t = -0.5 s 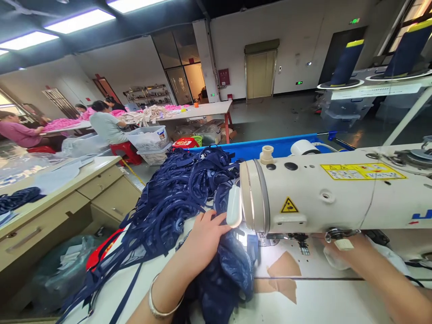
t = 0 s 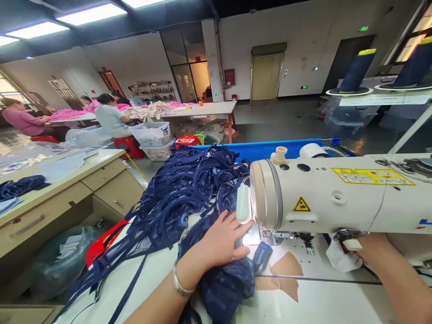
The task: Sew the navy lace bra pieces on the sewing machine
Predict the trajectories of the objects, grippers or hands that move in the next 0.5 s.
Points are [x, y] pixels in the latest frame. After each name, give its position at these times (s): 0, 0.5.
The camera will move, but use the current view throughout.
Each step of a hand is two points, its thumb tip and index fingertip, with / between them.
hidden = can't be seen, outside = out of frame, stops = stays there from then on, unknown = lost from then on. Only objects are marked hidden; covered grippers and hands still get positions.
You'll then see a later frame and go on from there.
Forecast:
navy lace bra piece: [223, 274] [221, 266]
left hand: [250, 251]/[252, 234] [267, 251]/[272, 254]

